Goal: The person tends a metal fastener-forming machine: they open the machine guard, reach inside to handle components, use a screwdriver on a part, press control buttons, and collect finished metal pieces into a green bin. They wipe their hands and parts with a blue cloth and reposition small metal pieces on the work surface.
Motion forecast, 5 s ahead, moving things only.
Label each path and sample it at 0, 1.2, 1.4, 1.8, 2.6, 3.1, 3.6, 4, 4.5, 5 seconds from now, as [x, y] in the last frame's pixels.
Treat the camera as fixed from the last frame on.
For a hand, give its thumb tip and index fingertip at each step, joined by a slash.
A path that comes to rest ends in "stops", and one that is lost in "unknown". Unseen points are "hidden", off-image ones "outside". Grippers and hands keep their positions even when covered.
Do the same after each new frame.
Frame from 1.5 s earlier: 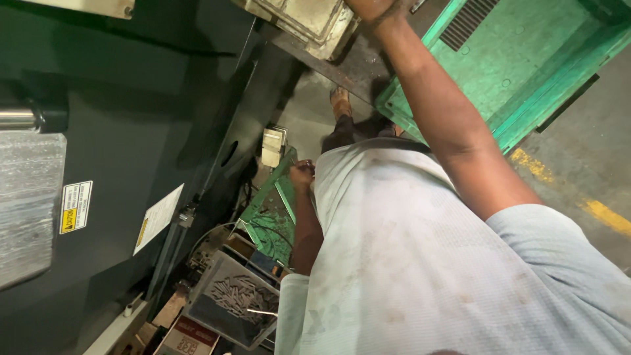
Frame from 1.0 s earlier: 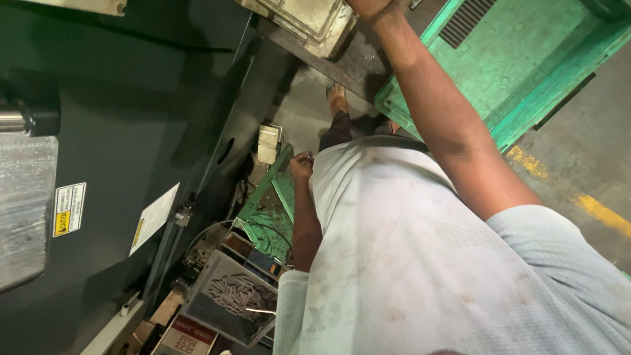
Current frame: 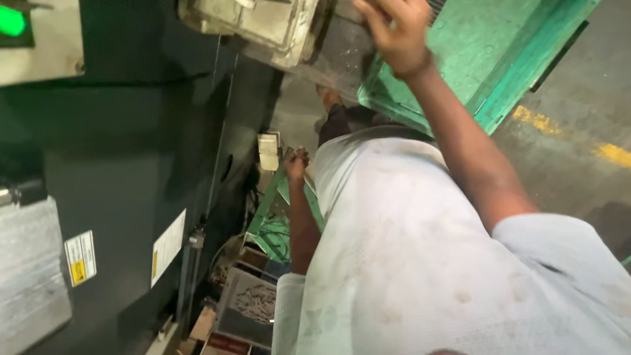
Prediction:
short steel pin: hidden hidden hidden hidden [565, 274] outside outside outside outside outside
small dark metal gauge: hidden hidden hidden hidden [495, 339] outside outside outside outside outside
left hand: [304, 131]/[307, 134] [308, 139]/[300, 134] [325, 149]/[315, 137] [390, 152]/[384, 148] [557, 276]/[574, 273] outside outside outside outside outside

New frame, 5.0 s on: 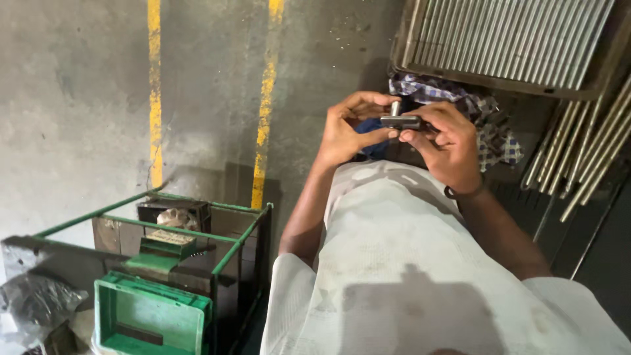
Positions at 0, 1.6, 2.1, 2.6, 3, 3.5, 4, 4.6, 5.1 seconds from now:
small dark metal gauge: [402, 122] [438, 136] stops
blue cloth: [373, 136] [373, 136] [373, 136] [373, 136] [375, 116] [376, 180] [323, 222] [325, 235] [293, 233]
left hand: [391, 133]/[385, 101] [384, 127]/[378, 111] [358, 140]/[356, 132] [361, 141]/[360, 129] [383, 138]/[382, 130] [356, 165]/[355, 159] [312, 210]/[312, 206] [305, 213]/[305, 202] [268, 245]/[248, 209]

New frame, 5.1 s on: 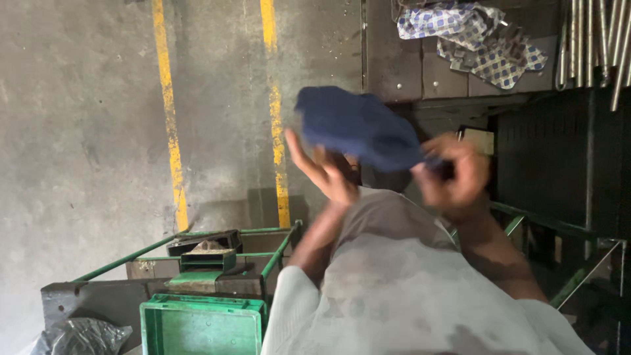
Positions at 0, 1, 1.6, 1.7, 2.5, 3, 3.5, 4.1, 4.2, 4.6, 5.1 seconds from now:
blue cloth: [360, 126] [409, 173] [389, 161] [389, 161] [393, 161] [404, 157] [397, 149] [385, 127] [380, 123] [435, 161] [439, 172]
left hand: [334, 156]/[307, 125] [434, 160]/[438, 145] [412, 155]/[415, 134] [410, 157]/[413, 138] [408, 142]/[413, 130] [417, 133]/[419, 113] [415, 140]/[401, 108] [401, 126]/[403, 110] [408, 138]/[411, 126] [447, 173]/[452, 163] [456, 203]/[467, 197]
right hand: [408, 165]/[429, 159] [445, 132]/[407, 119] [397, 133]/[377, 110] [392, 141]/[374, 112] [389, 144]/[375, 114] [406, 140]/[395, 99] [377, 163]/[409, 102] [391, 176]/[404, 132] [398, 187]/[399, 163] [401, 191]/[400, 169] [396, 194]/[390, 178]

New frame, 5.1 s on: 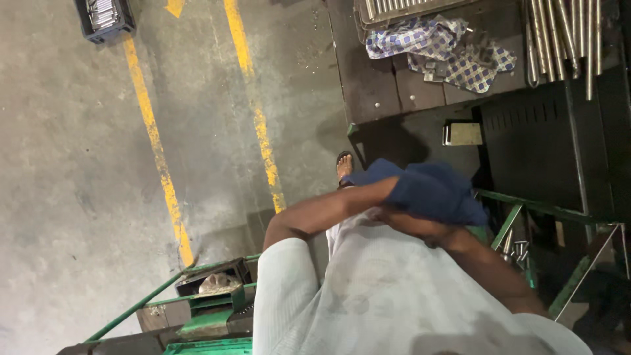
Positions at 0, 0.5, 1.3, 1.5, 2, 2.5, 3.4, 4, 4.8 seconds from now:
blue cloth: [426, 191] [440, 182] [432, 140] [422, 117] [462, 107] [358, 45] hidden hidden hidden
left hand: [448, 218]/[459, 209] [408, 219]/[403, 203] [452, 155]/[450, 124] [445, 150]/[442, 112] [458, 158]/[465, 129] [369, 72]/[346, 32] outside outside outside
right hand: [387, 224]/[378, 206] [414, 221]/[412, 194] [454, 150]/[455, 111] [453, 148]/[421, 120] [516, 104]/[470, 62] [466, 143]/[432, 125] outside outside outside

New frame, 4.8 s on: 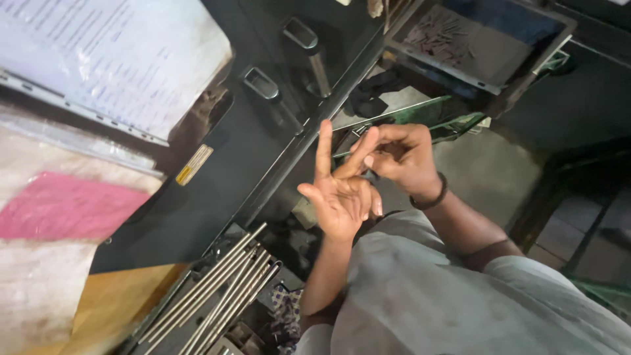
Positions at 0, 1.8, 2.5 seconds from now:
left hand: [293, 189]/[320, 123] outside outside
right hand: [366, 157]/[361, 144] outside outside

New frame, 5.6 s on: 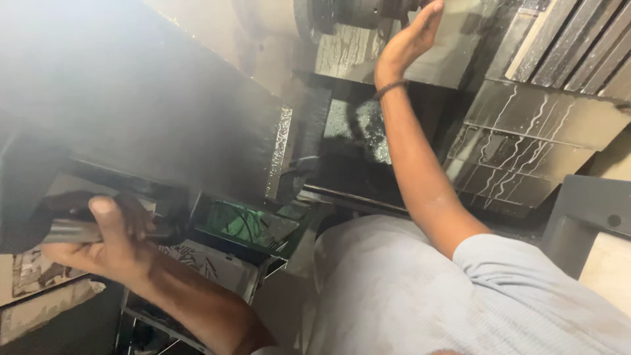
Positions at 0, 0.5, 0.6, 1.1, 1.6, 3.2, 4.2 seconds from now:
dark sliding machine door with window and bar handle: [108, 128] [133, 128] [153, 141] [337, 176] [369, 186] hidden hidden
left hand: [104, 203]/[104, 220] [240, 217]/[207, 208] [295, 244]/[266, 221] [503, 284]/[503, 258] [583, 269]/[568, 229] outside outside
right hand: outside [411, 19]/[411, 10] [437, 77]/[437, 61] [547, 349]/[571, 345] [468, 304]/[475, 298] outside/[75, 345] outside

